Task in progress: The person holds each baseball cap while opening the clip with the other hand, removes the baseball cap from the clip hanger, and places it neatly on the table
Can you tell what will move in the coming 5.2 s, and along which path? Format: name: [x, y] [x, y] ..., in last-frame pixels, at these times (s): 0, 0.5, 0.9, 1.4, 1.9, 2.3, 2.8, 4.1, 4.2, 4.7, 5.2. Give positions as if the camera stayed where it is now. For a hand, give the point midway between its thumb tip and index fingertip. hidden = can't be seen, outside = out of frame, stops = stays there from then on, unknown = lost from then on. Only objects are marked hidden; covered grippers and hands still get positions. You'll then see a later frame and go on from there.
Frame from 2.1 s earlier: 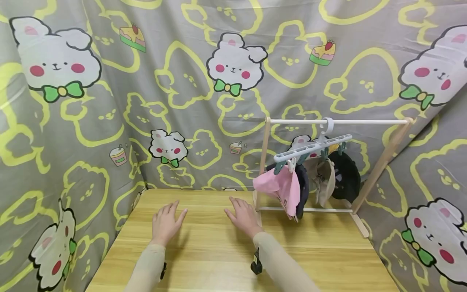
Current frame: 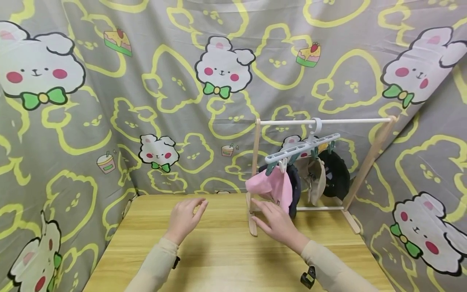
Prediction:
left hand: [206, 203] [212, 195] [215, 186] [218, 170] [229, 155] [242, 139] [252, 125] [264, 120] [264, 120] [259, 120] [256, 120]
right hand: [252, 210] [270, 203] [283, 193] [302, 171] [325, 153] [355, 134] [380, 113] [389, 111] [389, 112] [386, 115] [385, 116]

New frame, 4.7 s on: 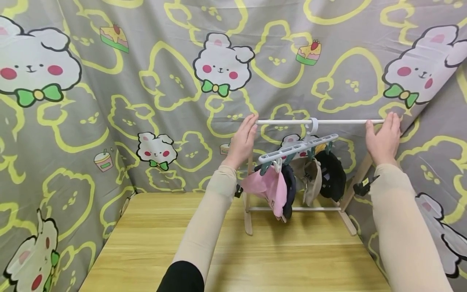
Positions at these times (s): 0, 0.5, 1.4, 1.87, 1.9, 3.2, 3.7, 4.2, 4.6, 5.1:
wooden rack with white rails: [311, 166] [309, 166] [305, 166] [300, 167] [300, 167] [282, 167] [275, 167] [267, 168] [262, 168] [255, 167]
pale blue clip hanger: [302, 147] [300, 147] [297, 148] [292, 147] [292, 147] [275, 148] [270, 148] [261, 148] [255, 148] [250, 147]
black baseball cap: [333, 177] [332, 177] [329, 176] [323, 177] [322, 177] [302, 176] [297, 176] [291, 177] [288, 177] [282, 176]
left hand: [258, 119] [254, 119] [250, 119] [244, 119] [244, 119] [223, 120] [215, 120] [206, 120] [200, 120] [192, 121]
right hand: [386, 115] [385, 116] [380, 117] [375, 116] [374, 117] [353, 117] [345, 118] [335, 118] [330, 117] [322, 117]

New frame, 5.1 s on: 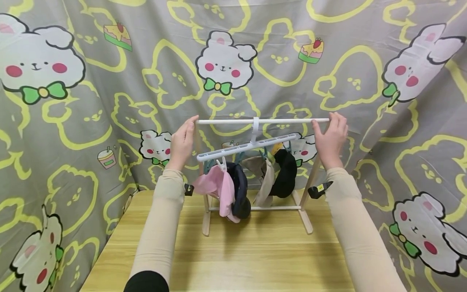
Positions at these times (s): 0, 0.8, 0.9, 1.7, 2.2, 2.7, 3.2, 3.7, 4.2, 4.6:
wooden rack with white rails: [257, 165] [246, 164] [244, 164] [233, 164] stops
pale blue clip hanger: [252, 145] [238, 145] [237, 145] [225, 144] [222, 144] stops
black baseball cap: [285, 174] [276, 174] [274, 174] [266, 174] [263, 175] stops
left hand: [194, 119] [181, 118] [179, 118] [166, 117] [162, 117] [160, 117] [160, 117] [160, 117] [160, 127] [160, 138]
right hand: [324, 116] [310, 115] [309, 115] [296, 115] [291, 115] stops

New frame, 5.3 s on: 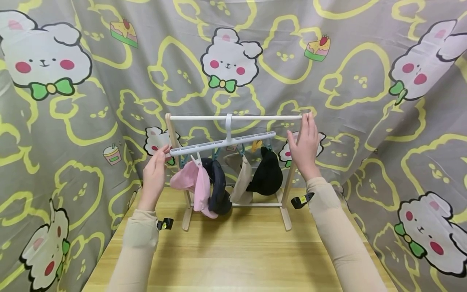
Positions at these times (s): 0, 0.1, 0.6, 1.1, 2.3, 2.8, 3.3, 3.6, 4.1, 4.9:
left hand: [163, 148] [163, 150] [166, 158] [175, 164] [203, 180] [216, 182] [230, 182] [239, 182] [248, 181] [254, 177]
right hand: [298, 121] [297, 123] [294, 132] [291, 141] [280, 159] [278, 161] [277, 162] [276, 162] [277, 160] [277, 154]

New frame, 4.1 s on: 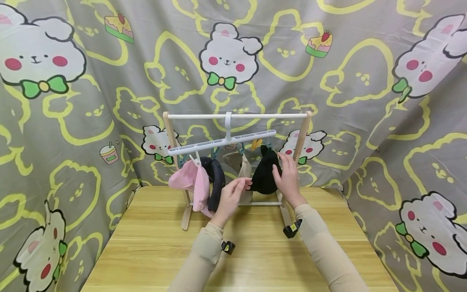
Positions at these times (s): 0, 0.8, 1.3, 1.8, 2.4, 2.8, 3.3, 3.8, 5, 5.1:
black baseball cap: [264, 173] [264, 173] [264, 173] [264, 173] [267, 173] [267, 173] [265, 175] [267, 178] [268, 182] [268, 182]
left hand: [248, 181] [254, 177] [260, 176] [262, 174] [263, 173] [261, 173] [260, 174] [261, 175] [272, 194] [271, 194]
right hand: [277, 159] [277, 153] [276, 149] [276, 145] [271, 143] [270, 142] [271, 144] [271, 147] [272, 153] [272, 153]

